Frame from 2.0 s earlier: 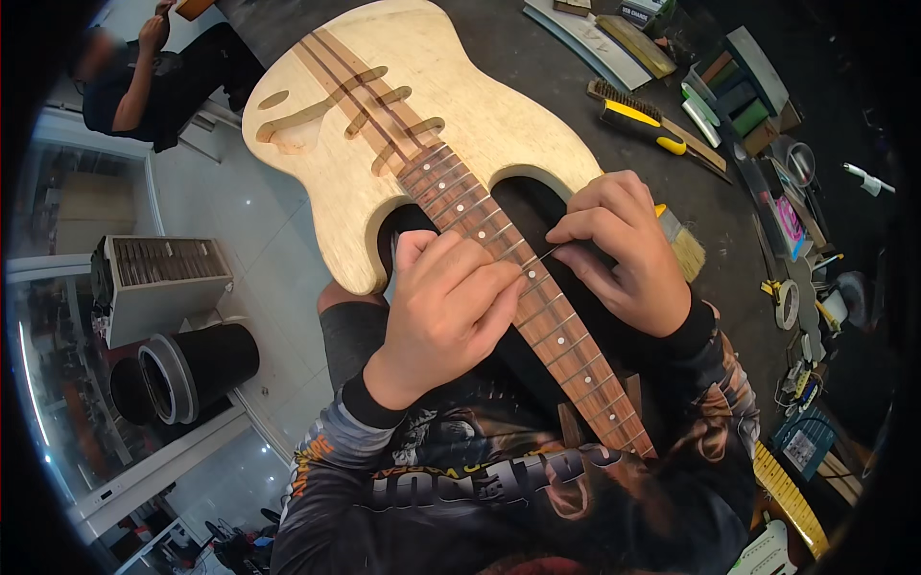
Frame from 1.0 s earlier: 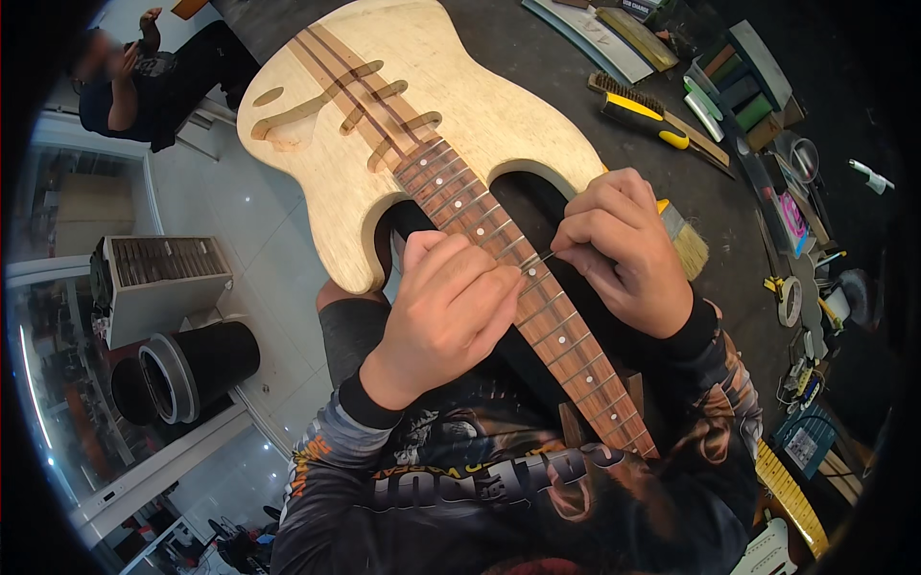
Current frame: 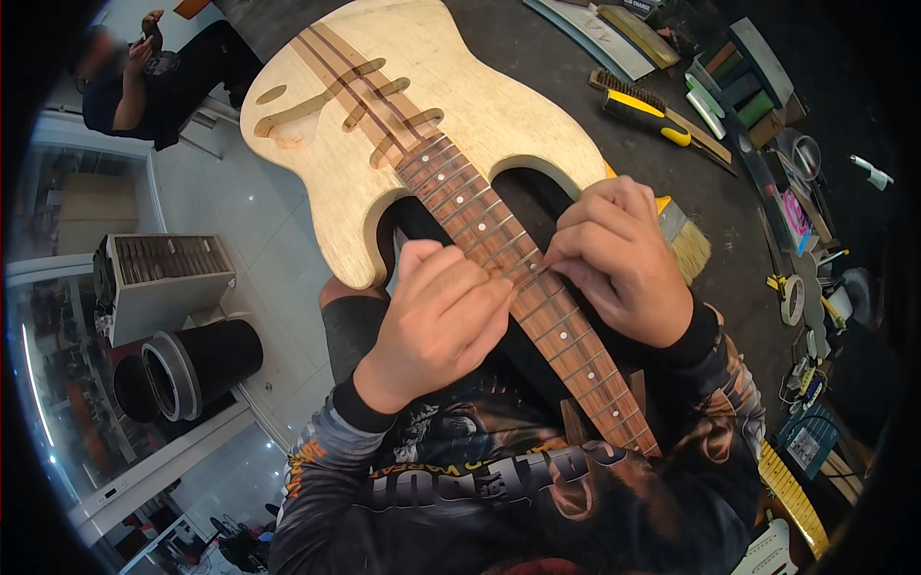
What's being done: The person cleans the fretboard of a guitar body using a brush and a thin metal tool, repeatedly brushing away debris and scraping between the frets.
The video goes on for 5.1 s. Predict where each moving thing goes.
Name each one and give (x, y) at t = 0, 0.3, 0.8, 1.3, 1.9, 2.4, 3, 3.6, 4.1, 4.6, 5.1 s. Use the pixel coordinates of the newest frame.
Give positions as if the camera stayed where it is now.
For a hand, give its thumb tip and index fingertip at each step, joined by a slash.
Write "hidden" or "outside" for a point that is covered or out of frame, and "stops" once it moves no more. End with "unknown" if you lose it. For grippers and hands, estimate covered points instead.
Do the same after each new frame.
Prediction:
thin metal scraper blade: (531, 277) (528, 281) (526, 264) (523, 287) (520, 273) (514, 273) (503, 257) (700, 161) (792, 208) (745, 191) (734, 182)
yellow-handled paintbrush: (669, 216) (669, 216) (669, 216) (669, 216) (669, 216) (669, 216) (669, 216) (669, 216) (689, 221) (634, 202) (458, 136)
left hand: (502, 291)/(504, 281) (500, 298)/(502, 293) (502, 280)/(502, 274) (493, 303)/(495, 298) (491, 289)/(495, 285) (486, 290)/(487, 286) (462, 291)/(457, 289) (607, 156)/(618, 138) (655, 188)/(664, 182) (638, 214)/(634, 171) (471, 111)/(449, 98)
right hand: (560, 263)/(558, 250) (555, 269)/(553, 256) (555, 251)/(555, 237) (553, 275)/(551, 265) (552, 262)/(549, 251) (545, 261)/(544, 250) (588, 245)/(590, 181) (700, 196)/(703, 200) (773, 227)/(771, 225) (740, 210)/(733, 215) (729, 203)/(722, 210)

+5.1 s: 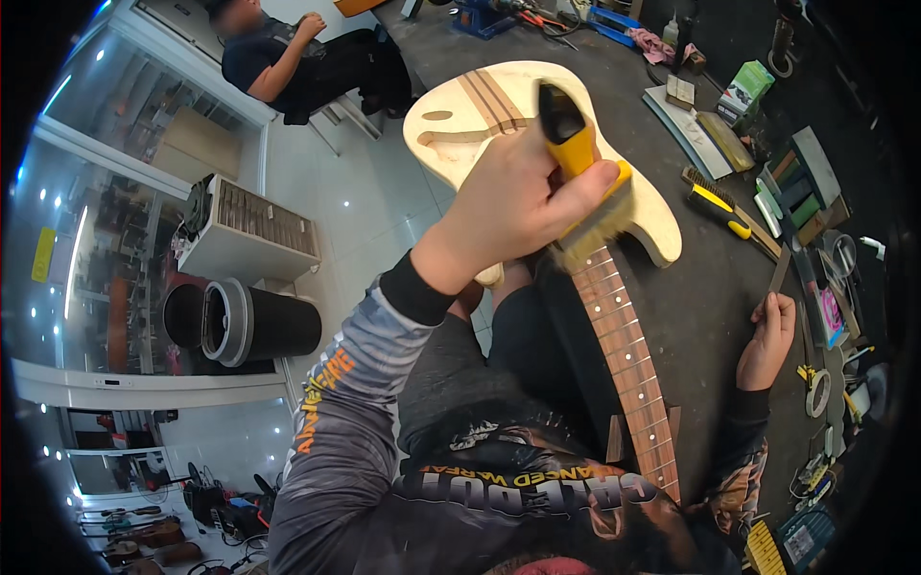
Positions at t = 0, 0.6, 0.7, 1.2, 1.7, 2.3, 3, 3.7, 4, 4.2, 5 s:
thin metal scraper blade: (779, 273) (770, 268) (769, 266) (772, 272) (768, 266) (874, 304) (609, 296) (621, 298) (608, 300) (611, 315) (621, 315)
yellow-handled paintbrush: (587, 187) (520, 257) (548, 222) (572, 266) (566, 209) (732, 284) (728, 293) stops
left hand: (598, 173)/(584, 160) (550, 224)/(547, 210) (564, 182)/(569, 170) (628, 220)/(625, 218) (578, 162)/(576, 154) (732, 352)/(734, 345) (591, 314)/(595, 290) (585, 320)/(592, 292) (580, 317)/(592, 294) (586, 325)/(597, 308) (596, 326)/(604, 313)
right hand: (772, 292)/(766, 298) (766, 285)/(760, 295) (764, 283)/(760, 293) (766, 289)/(760, 296) (762, 286)/(757, 288) (858, 331)/(854, 324) (630, 301)/(628, 285) (636, 302)/(635, 268) (629, 299)/(630, 281) (636, 312)/(638, 298) (643, 312)/(646, 299)

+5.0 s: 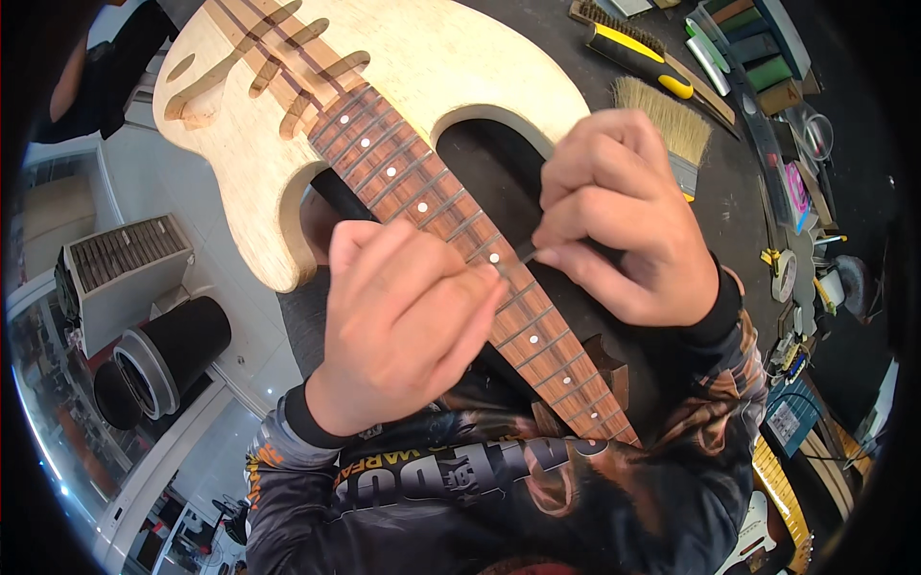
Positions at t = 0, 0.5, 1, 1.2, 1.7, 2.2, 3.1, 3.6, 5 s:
thin metal scraper blade: (518, 264) (500, 243) (507, 269) (479, 243) (490, 267) (496, 287) (487, 293) (476, 289) (451, 247)
left hand: (482, 283)/(487, 276) (469, 264)/(469, 261) (475, 284)/(475, 287) (453, 263)/(450, 263) (469, 290)/(459, 280) (472, 301)/(463, 305) (462, 305)/(448, 299) (449, 291)/(432, 294) (411, 268)/(398, 270)
right hand: (553, 246)/(554, 233) (536, 229)/(537, 216) (540, 245)/(545, 234) (517, 230)/(519, 217) (526, 252)/(525, 239) (524, 265)/(517, 256) (525, 271)/(515, 269) (508, 266)/(498, 261) (507, 220)/(504, 215)

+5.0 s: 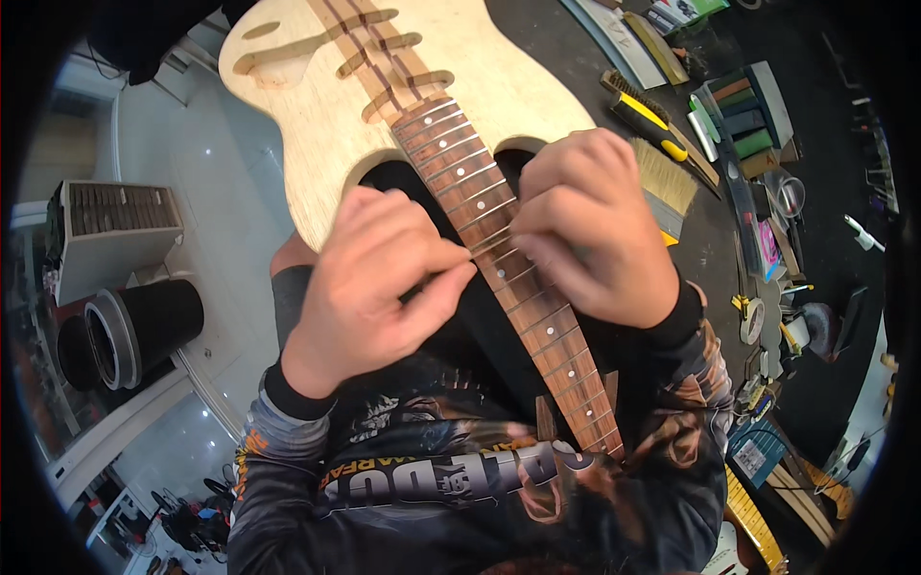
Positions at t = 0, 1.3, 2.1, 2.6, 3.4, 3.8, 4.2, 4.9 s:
thin metal scraper blade: (492, 247) (729, 172) (747, 171) (697, 180) (524, 223) (524, 235) (523, 269) (518, 264)
yellow-handled paintbrush: (668, 227) (493, 253) (574, 193) (644, 287) (668, 217) stops
left hand: (453, 261)/(448, 256) (586, 229)/(572, 165) (683, 225)/(709, 158) (635, 366)/(651, 358) (481, 240)/(491, 226) (472, 255)/(491, 234) (480, 283)/(494, 267) (475, 276)/(491, 263)
right hand: (536, 235)/(539, 228) (724, 191)/(716, 189) (742, 193)/(737, 185) (711, 223)/(713, 223) (545, 228)/(551, 207) (550, 231)/(551, 200) (550, 262)/(551, 238) (546, 258)/(548, 238)

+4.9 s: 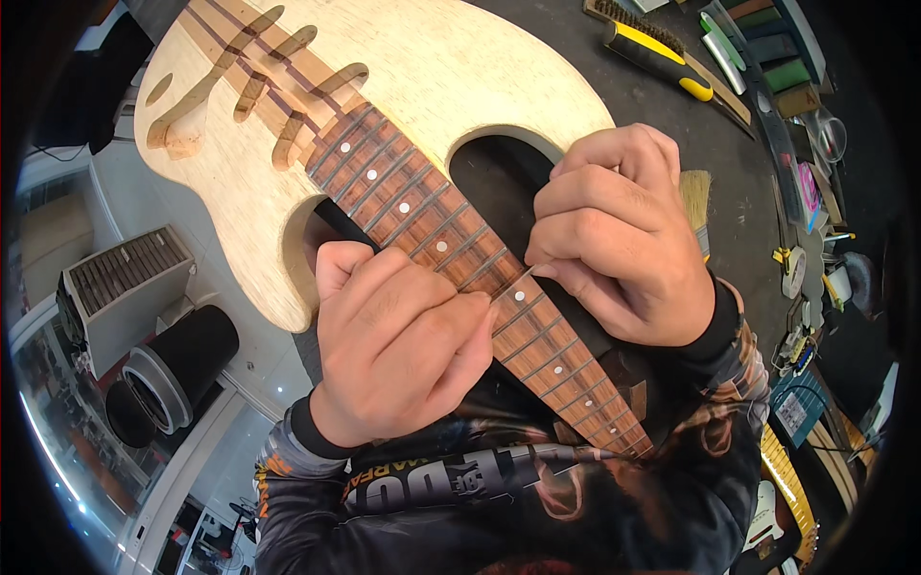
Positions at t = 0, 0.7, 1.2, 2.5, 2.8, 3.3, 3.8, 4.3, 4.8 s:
thin metal scraper blade: (511, 285) (500, 270) (515, 279) (517, 278) (498, 269) (506, 268) (514, 277) (512, 284) (504, 281)
right hand: (547, 264)/(543, 250) (536, 254)/(533, 234) (548, 256)/(547, 241) (552, 252)/(550, 238) (542, 244)/(538, 231) (547, 242)/(542, 229) (552, 250)/(545, 235) (547, 260)/(543, 243) (543, 258)/(535, 243)

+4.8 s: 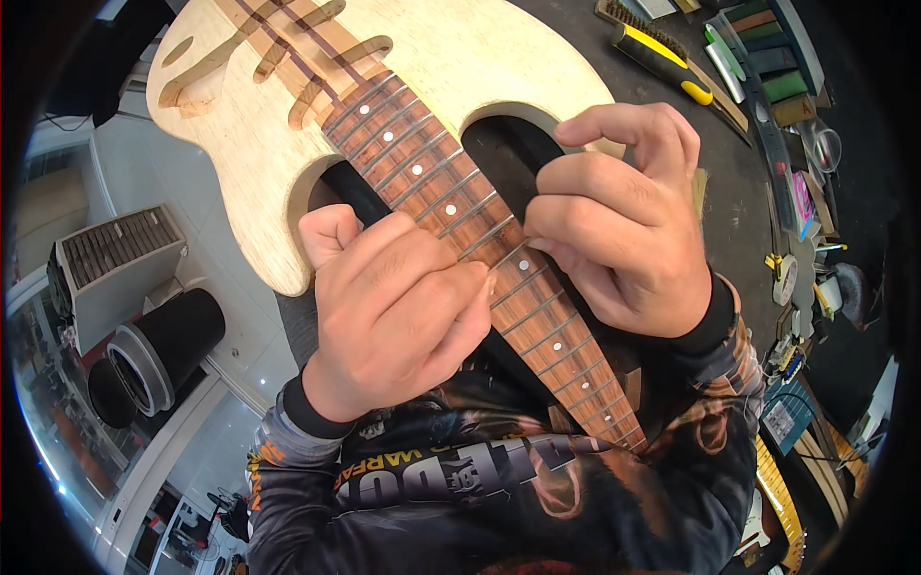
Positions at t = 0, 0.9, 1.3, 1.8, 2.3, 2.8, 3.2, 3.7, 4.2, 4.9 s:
thin metal scraper blade: (508, 256) (510, 254) (503, 255) (513, 255) (515, 259) (500, 260) (499, 265) (488, 260) (491, 261) (501, 272)
right hand: (546, 237)/(541, 218) (541, 239)/(539, 217) (541, 240)/(538, 219) (545, 237)/(542, 218) (552, 242)/(544, 223) (541, 245)/(530, 227) (540, 248)/(530, 233) (530, 241)/(520, 226) (532, 241)/(520, 229) (535, 248)/(528, 237)

